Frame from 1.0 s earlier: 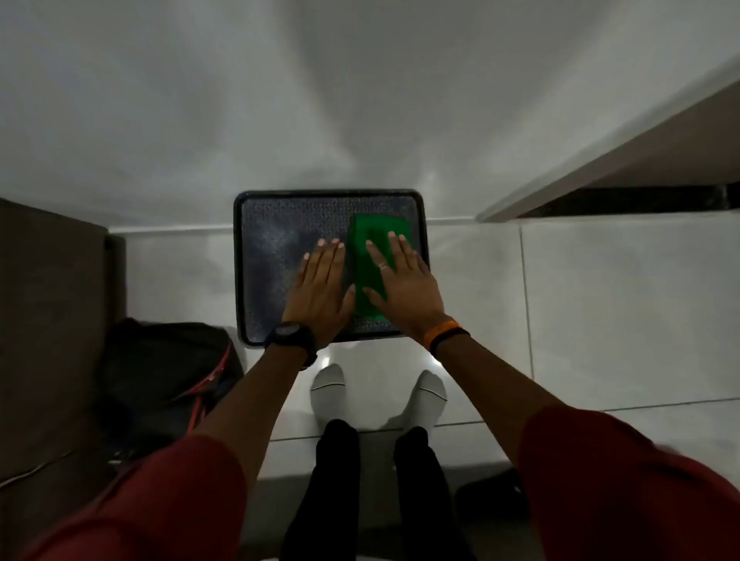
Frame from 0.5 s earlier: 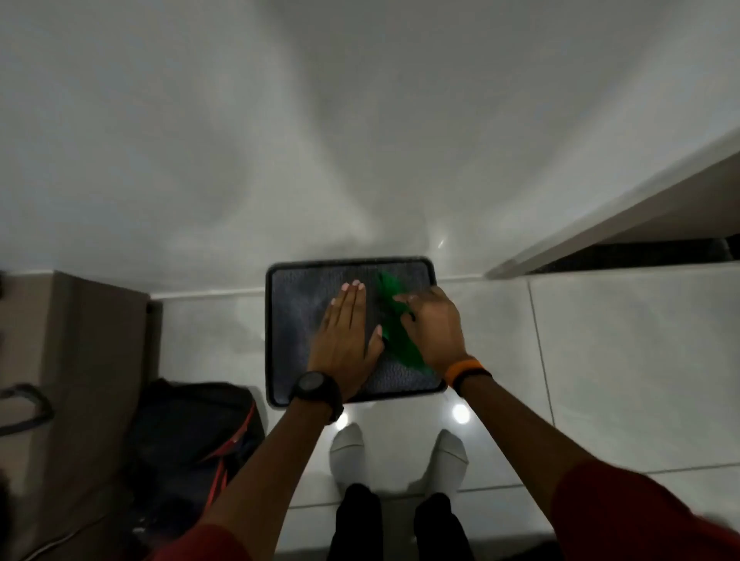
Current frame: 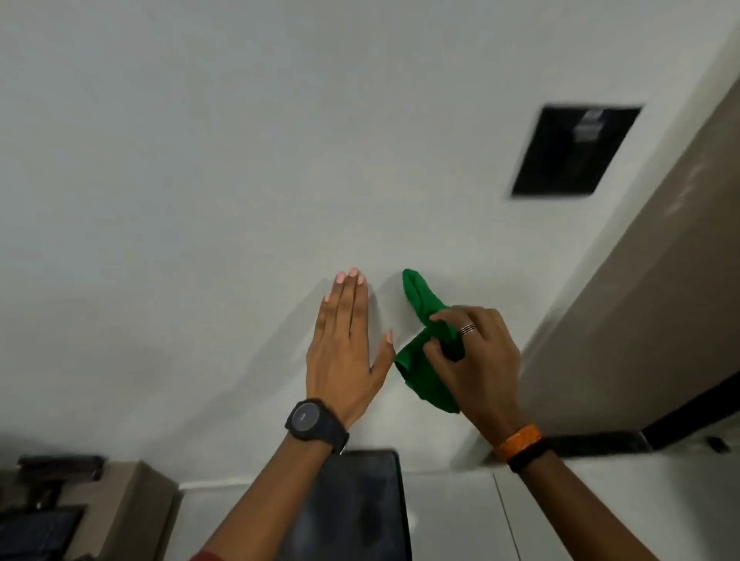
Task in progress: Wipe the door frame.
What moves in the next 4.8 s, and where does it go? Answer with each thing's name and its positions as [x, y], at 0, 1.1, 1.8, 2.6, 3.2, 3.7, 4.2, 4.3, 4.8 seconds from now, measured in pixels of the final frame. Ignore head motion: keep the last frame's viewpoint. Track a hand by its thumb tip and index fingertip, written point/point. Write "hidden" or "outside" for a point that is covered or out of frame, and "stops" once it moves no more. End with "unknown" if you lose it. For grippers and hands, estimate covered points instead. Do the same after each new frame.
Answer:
green cloth: [430, 345] outside hidden outside outside outside outside [733, 142] [701, 184]
left hand: [384, 326]/[356, 277] outside outside outside outside outside [668, 40]/outside [670, 45]/outside [617, 85]/outside

